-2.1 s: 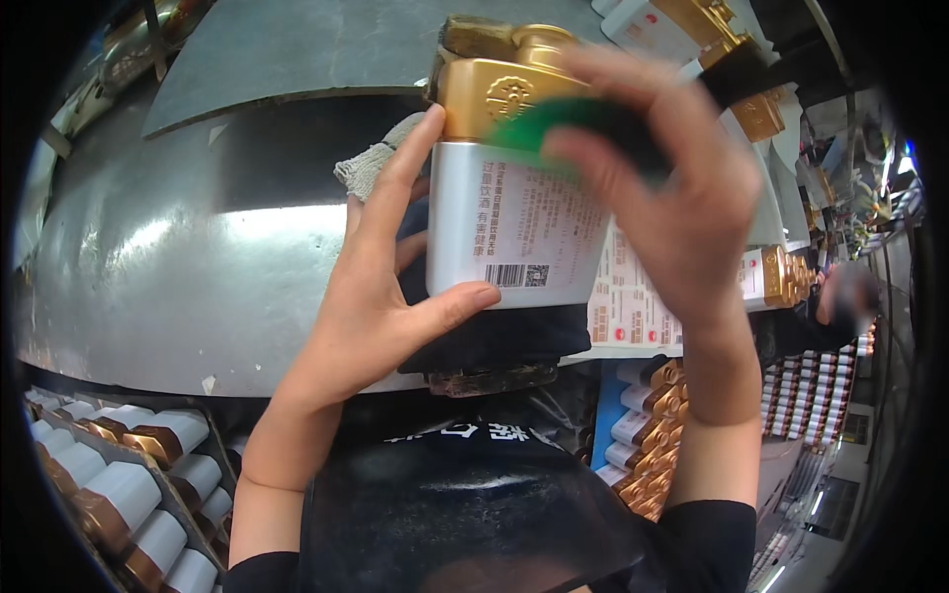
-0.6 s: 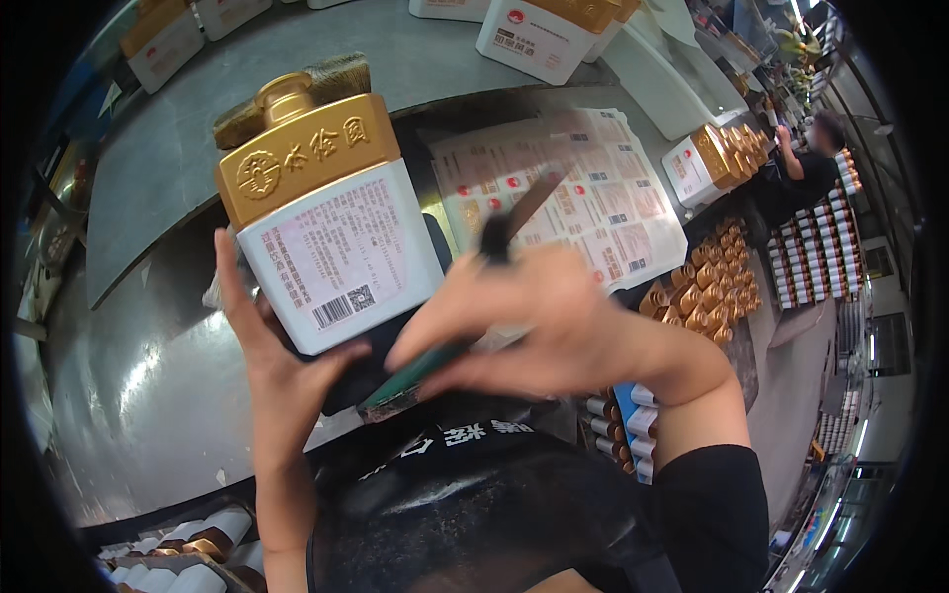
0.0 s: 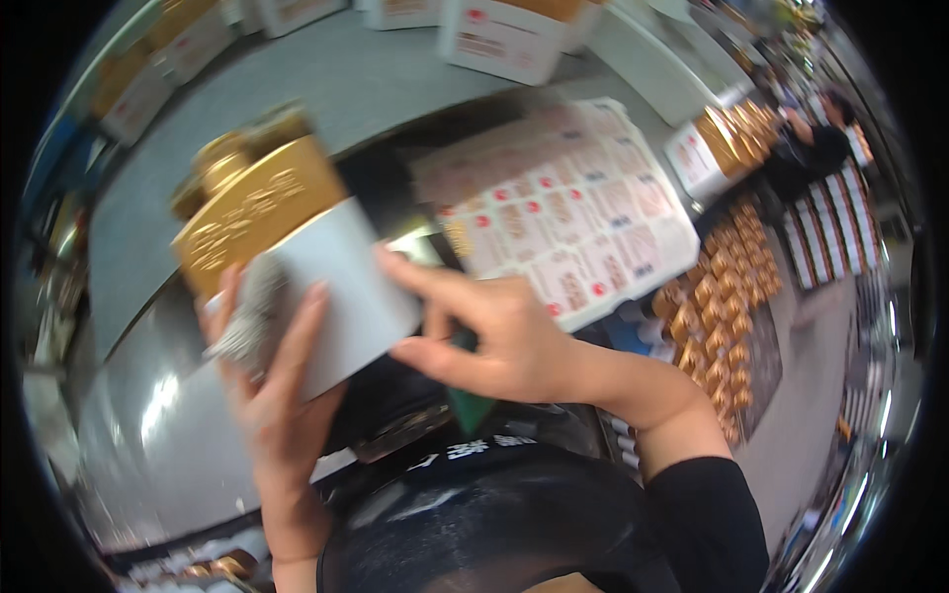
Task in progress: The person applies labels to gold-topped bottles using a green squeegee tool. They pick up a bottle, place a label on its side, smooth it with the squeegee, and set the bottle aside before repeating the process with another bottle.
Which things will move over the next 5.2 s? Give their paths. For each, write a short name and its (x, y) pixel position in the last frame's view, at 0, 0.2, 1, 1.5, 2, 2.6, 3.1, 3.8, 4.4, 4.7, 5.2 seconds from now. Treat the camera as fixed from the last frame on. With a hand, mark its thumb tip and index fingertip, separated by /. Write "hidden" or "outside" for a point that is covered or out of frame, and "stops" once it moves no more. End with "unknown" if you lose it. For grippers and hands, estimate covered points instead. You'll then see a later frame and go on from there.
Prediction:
white bottle with gold top: (300, 264) (288, 272) (280, 272) (280, 272) (280, 272) (280, 272) (280, 272) (277, 272) (277, 273) (279, 278) (280, 270)
green squeegee: (469, 400) (468, 401) (602, 342) (643, 321) (656, 311) (615, 398) (436, 433) (422, 359) (432, 359) (421, 365) (443, 384)
black measuring strip: hidden hidden (649, 304) (658, 274) (671, 277) (639, 289) (411, 194) (408, 153) (402, 167) (412, 176) (426, 201)
clear printed label: (581, 276) (581, 276) (581, 276) (592, 288) (622, 287) (555, 393) (288, 398) (304, 322) (298, 322) (299, 320) (299, 305)
left hand: (329, 364)/(318, 291) (309, 366)/(282, 302) (177, 431)/(149, 393) (545, 360)/(571, 310) (583, 320)/(593, 283) (527, 370)/(562, 371) (184, 406)/(176, 307) (260, 291)/(172, 231) (265, 337)/(185, 255) (249, 326)/(188, 255) (281, 338)/(182, 255)
right hand: (407, 353)/(392, 251) (400, 363)/(378, 275) (616, 315)/(612, 283) (626, 300)/(625, 291) (634, 300)/(635, 291) (554, 379)/(555, 331) (340, 328)/(372, 325) (344, 283)/(359, 190) (350, 321)/(355, 187) (356, 320)/(355, 191) (359, 313)/(370, 228)

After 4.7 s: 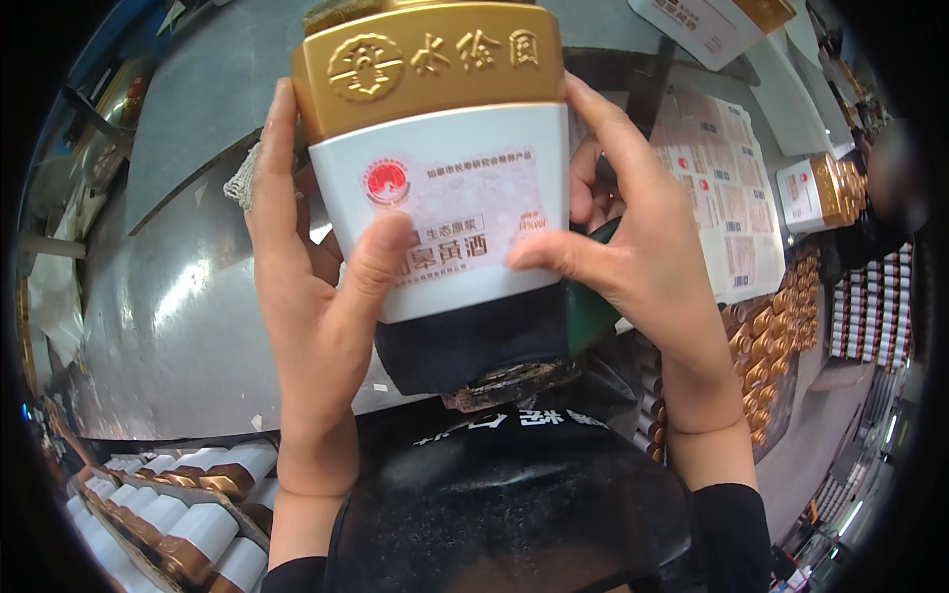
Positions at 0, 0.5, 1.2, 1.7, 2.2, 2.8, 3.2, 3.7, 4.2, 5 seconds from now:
white bottle with gold top: (440, 156) (441, 145) (461, 155) (484, 134) stops
green squeegee: (589, 311) (589, 338) (563, 487) (536, 472) (535, 473) (537, 474) (538, 473) (542, 477) (592, 477) (605, 469)
black measuring strip: (647, 101) (643, 133) (596, 335) (555, 301) (557, 301) (556, 298) stops
clear printed label: (451, 216) (448, 197) (475, 202) stops
left hand: (392, 204)/(301, 96) (423, 234)/(298, 89) (478, 295)/(345, 137) (429, 250)/(463, 170) (423, 215)/(524, 155) (547, 210)/(589, 102) (554, 165)/(588, 61) (504, 166)/(545, 79) (464, 151)/(510, 78) (567, 174)/(613, 71)
right hand: (521, 237)/(556, 90) (526, 230)/(553, 138) (533, 398)/(519, 362) (504, 378)/(492, 351) (506, 380)/(494, 353) (508, 379)/(492, 352) (511, 379)/(493, 354) (511, 387)/(493, 361) (542, 385)/(509, 395) (550, 385)/(517, 398)

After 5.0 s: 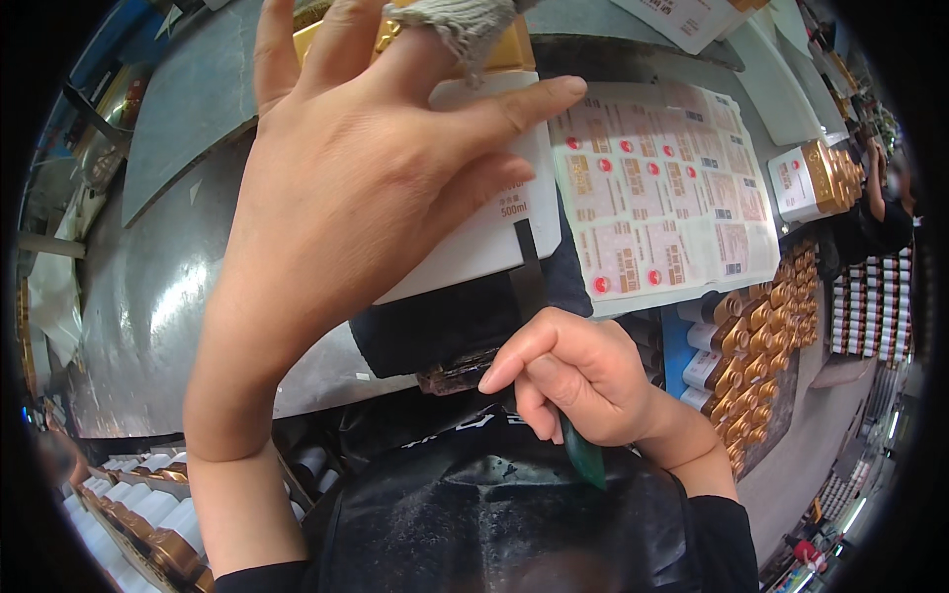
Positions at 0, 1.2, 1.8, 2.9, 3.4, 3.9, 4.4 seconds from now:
white bottle with gold top: (497, 222) (421, 137) stops
green squeegee: (584, 454) (591, 308) (609, 316) (519, 460) stops
black measuring strip: (529, 270) (586, 71) (584, 77) (530, 274) stops
clear printed label: (501, 200) (431, 180) (433, 189) stops
left hand: (530, 146)/(566, 42) (433, 214)/(292, 74) (392, 218)/(293, 76) (317, 221)/(306, 129) (394, 119)/(401, 25) (554, 99)/outside (519, 116)/outside
right hand: (523, 364)/(490, 378) (498, 191)/(569, 173) (510, 207)/(569, 178) (503, 344)/(475, 330) (499, 346)/(472, 328) (488, 350)/(472, 332) (500, 353)/(474, 328)

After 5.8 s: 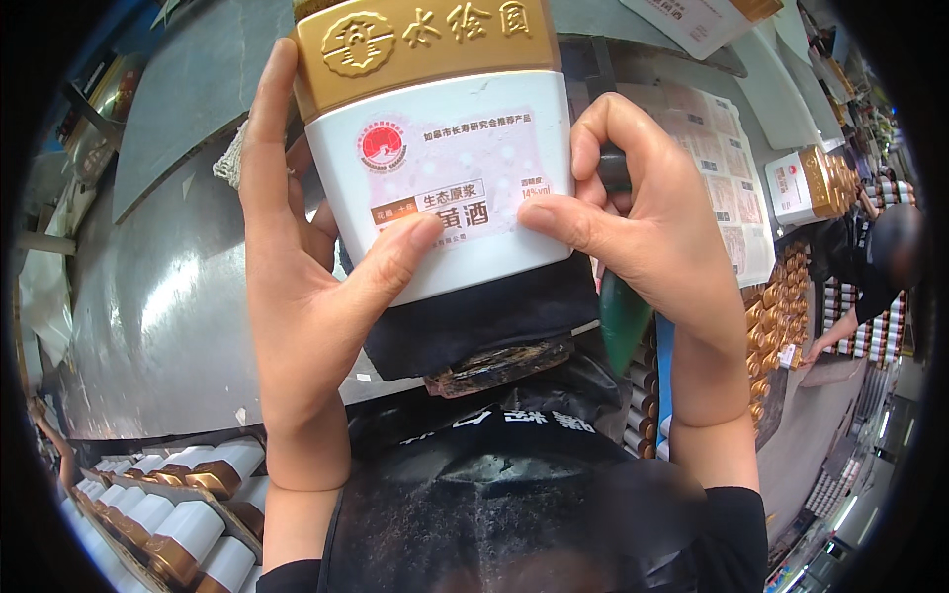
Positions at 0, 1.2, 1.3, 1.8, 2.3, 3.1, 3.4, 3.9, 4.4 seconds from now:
green squeegee: (623, 319) (582, 469) (590, 468) (601, 464) (598, 464) (670, 435) (636, 293) (619, 297) (652, 304)
black measuring strip: (603, 77) (541, 265) (540, 265) (546, 263) (544, 260) (685, 190) (614, 53) (599, 55) (688, 137)
left hand: (449, 219)/(299, 64) (286, 219)/(275, 143) (285, 217)/(275, 142) (293, 227)/(278, 138) (303, 226)/(289, 144) (316, 212)/(277, 114) (403, 179)/(301, 71) (402, 185)/(290, 76) (596, 448)/(557, 330)
right hand: (530, 217)/(584, 181) (538, 341)/(501, 364) (541, 343)/(503, 367) (545, 341)/(507, 366) (539, 338)/(501, 361) (635, 282)/(609, 287) (534, 167)/(588, 154) (516, 186)/(588, 163) (719, 114)/(636, 150)

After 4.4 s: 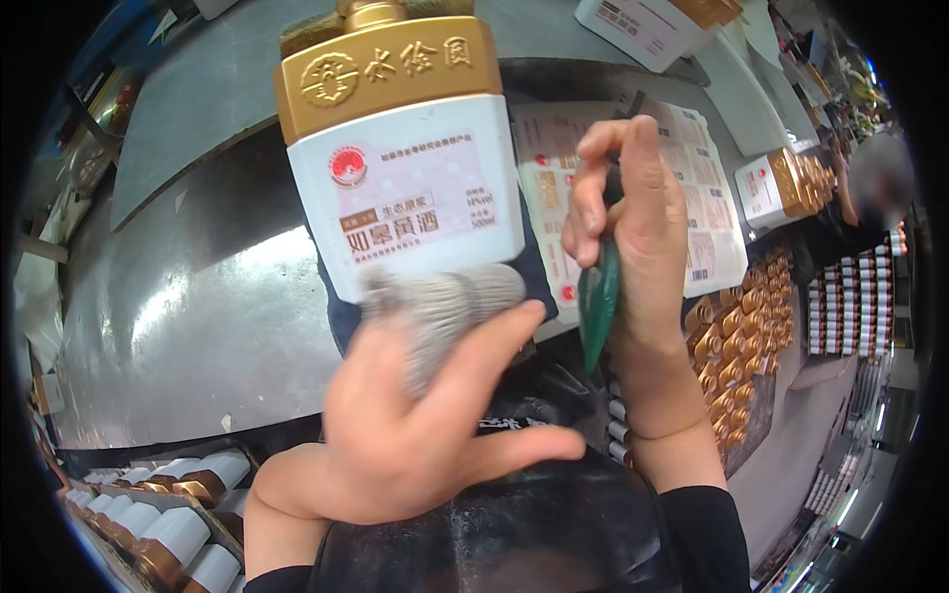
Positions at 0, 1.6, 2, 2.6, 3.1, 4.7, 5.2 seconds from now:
green squeegee: (598, 296) (536, 292) stops
black measuring strip: (623, 141) (604, 201) stops
left hand: (555, 435)/(506, 321) (243, 254)/(290, 274) (244, 254)/(291, 274) (404, 195)/(472, 160) (410, 221)/(487, 169) (344, 189)/(310, 105) (340, 210)/(308, 123)
right hand: (649, 116)/(578, 158) (533, 282)/(546, 273) (532, 284)/(547, 278) stops

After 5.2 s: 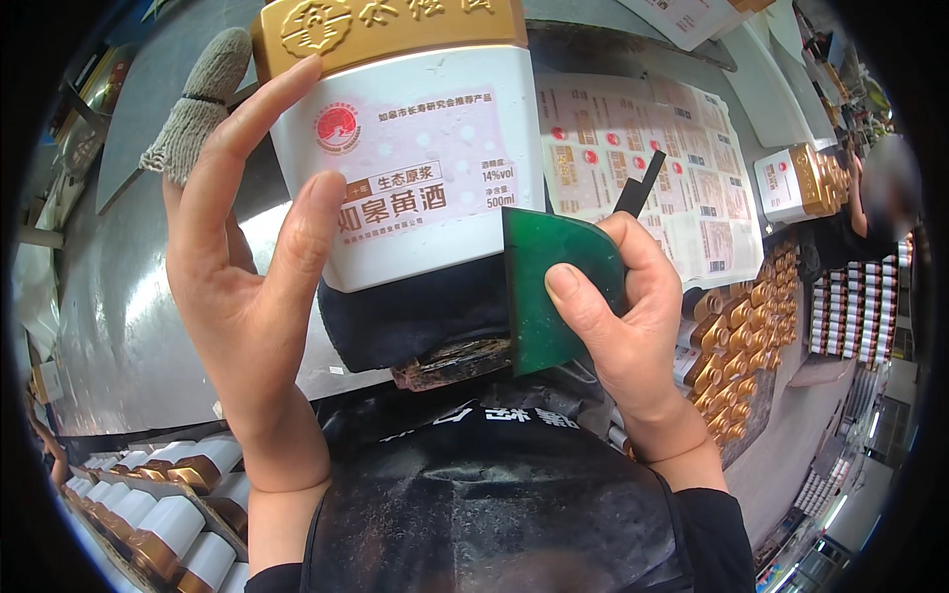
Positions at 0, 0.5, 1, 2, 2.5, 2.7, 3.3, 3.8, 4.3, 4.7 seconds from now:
green squeegee: (553, 285) (552, 281) (604, 309) (277, 311) (280, 307) (274, 301) (268, 284) (279, 275) stops
black measuring strip: (639, 185) (642, 185) (734, 223) (526, 256) (523, 258) (522, 257) (514, 264) (558, 190) (610, 97) (595, 90)
left hand: (332, 183)/(296, 82) (325, 189)/(278, 86) (258, 261)/(249, 171) (208, 251)/(220, 236) (224, 243)/(236, 228) (218, 238)/(232, 223) (234, 225)/(246, 217) (249, 228)/(252, 219) (242, 215)/(234, 176) (373, 223)/(353, 114)
right hand: (549, 272)/(569, 269) (544, 272)/(568, 268) (589, 348)/(612, 303) (480, 329)/(452, 315) (484, 342)/(466, 316) (483, 339)/(468, 318) (476, 340)/(466, 320) (522, 339)/(483, 345) (504, 187)/(548, 182) (503, 199)/(547, 183)

